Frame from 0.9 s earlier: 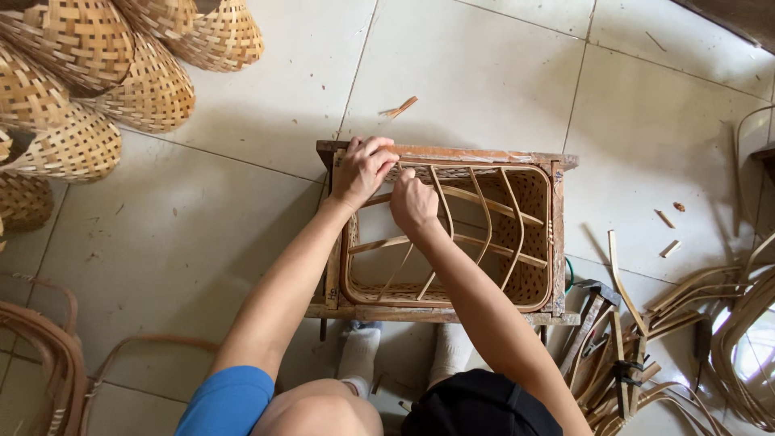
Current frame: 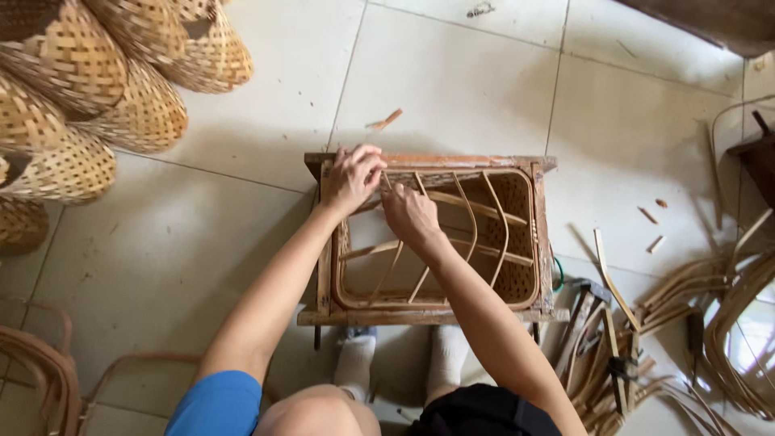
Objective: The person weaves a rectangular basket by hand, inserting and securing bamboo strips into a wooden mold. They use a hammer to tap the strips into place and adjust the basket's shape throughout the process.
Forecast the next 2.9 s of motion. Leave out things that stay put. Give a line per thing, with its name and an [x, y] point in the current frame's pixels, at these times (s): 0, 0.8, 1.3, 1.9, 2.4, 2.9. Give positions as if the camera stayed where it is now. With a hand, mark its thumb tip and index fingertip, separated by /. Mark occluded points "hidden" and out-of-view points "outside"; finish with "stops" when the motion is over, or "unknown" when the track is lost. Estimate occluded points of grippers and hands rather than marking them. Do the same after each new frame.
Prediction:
hammer with wooden handle: [582, 312] [582, 312] [582, 305] [610, 317] [545, 333] [476, 338]
left hand: [383, 164]/[383, 161] [405, 280]/[413, 259] [402, 317]/[428, 296] [392, 308]/[430, 296] [391, 310]/[424, 298] [339, 291]/[326, 268]
right hand: [392, 187]/[399, 183] [549, 257]/[555, 241] [545, 333]/[570, 320] [580, 346]/[580, 345] [534, 361]/[537, 359] [489, 362]/[495, 346]

